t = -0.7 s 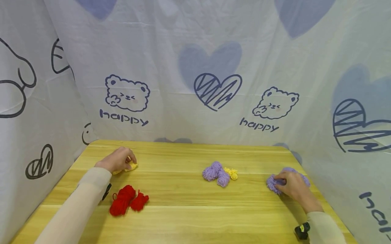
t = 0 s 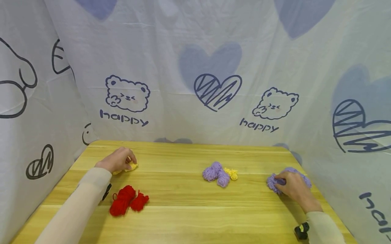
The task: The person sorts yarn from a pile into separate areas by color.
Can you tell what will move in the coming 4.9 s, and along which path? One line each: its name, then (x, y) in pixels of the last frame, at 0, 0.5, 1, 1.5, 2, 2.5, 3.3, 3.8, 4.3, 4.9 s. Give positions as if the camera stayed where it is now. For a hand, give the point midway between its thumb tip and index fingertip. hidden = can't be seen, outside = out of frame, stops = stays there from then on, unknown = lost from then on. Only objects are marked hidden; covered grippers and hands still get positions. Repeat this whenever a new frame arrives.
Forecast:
right hand: (269, 178) (268, 179) (268, 176) (256, 172) (245, 172) (237, 171) (226, 175) (222, 176) (220, 178) (217, 181)

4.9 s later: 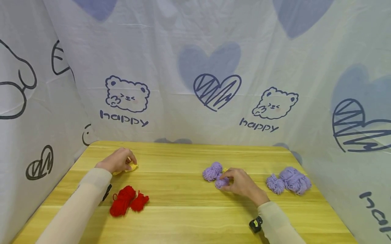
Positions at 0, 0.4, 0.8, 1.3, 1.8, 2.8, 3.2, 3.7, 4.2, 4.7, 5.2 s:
small lavender yarn bundle: (222, 181) (221, 182) (222, 183) (224, 182) (229, 180) (239, 179) (243, 179) (251, 180) (259, 181) (262, 183) (264, 183)
right hand: (217, 181) (217, 182) (218, 182) (222, 182) (228, 180) (236, 178) (240, 179) (246, 180) (254, 182) (257, 183) (258, 183)

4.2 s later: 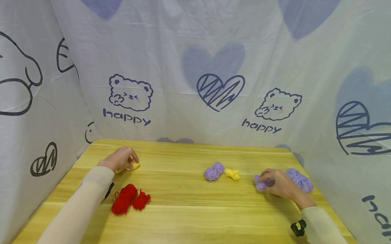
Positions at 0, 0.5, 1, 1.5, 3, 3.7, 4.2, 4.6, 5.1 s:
right hand: (256, 182) (259, 184) (260, 184) (261, 184) (253, 174) (238, 170) (228, 169) (222, 168) (215, 169)

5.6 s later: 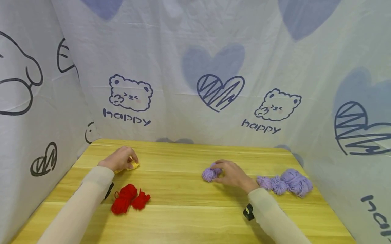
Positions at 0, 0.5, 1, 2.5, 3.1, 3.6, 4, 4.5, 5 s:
medium lavender yarn skein: (211, 174) (208, 176) (206, 176) (208, 178) (213, 177) (219, 176) (226, 175) (234, 174) (243, 176)
right hand: (210, 172) (205, 177) (203, 173) (206, 176) (211, 175) (216, 174) (223, 173) (231, 173) (239, 174)

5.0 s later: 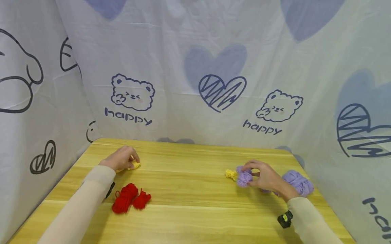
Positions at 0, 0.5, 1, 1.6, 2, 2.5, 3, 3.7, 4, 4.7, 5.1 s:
medium lavender yarn skein: (244, 177) (250, 179) (252, 182) (253, 183) stops
left hand: (139, 163) (139, 163) (139, 163) (139, 163) (139, 163) (139, 164) (139, 164) (151, 158) (162, 160) (184, 168) (196, 171)
right hand: (240, 175) (246, 177) (247, 180) stops

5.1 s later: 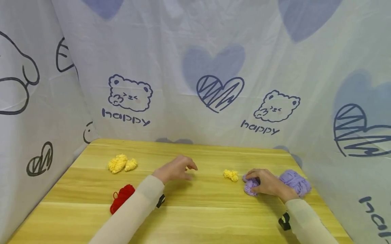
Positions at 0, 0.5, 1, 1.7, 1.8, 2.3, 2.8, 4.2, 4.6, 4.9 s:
small yellow yarn bundle: (231, 176) (231, 176) (231, 176) (231, 176) (231, 176) (231, 175) (232, 176) (214, 169) (200, 163) (187, 163)
left hand: (194, 171) (204, 172) (208, 172) (221, 172) (222, 172) (228, 172) (229, 172) (212, 167) (198, 162) (186, 161)

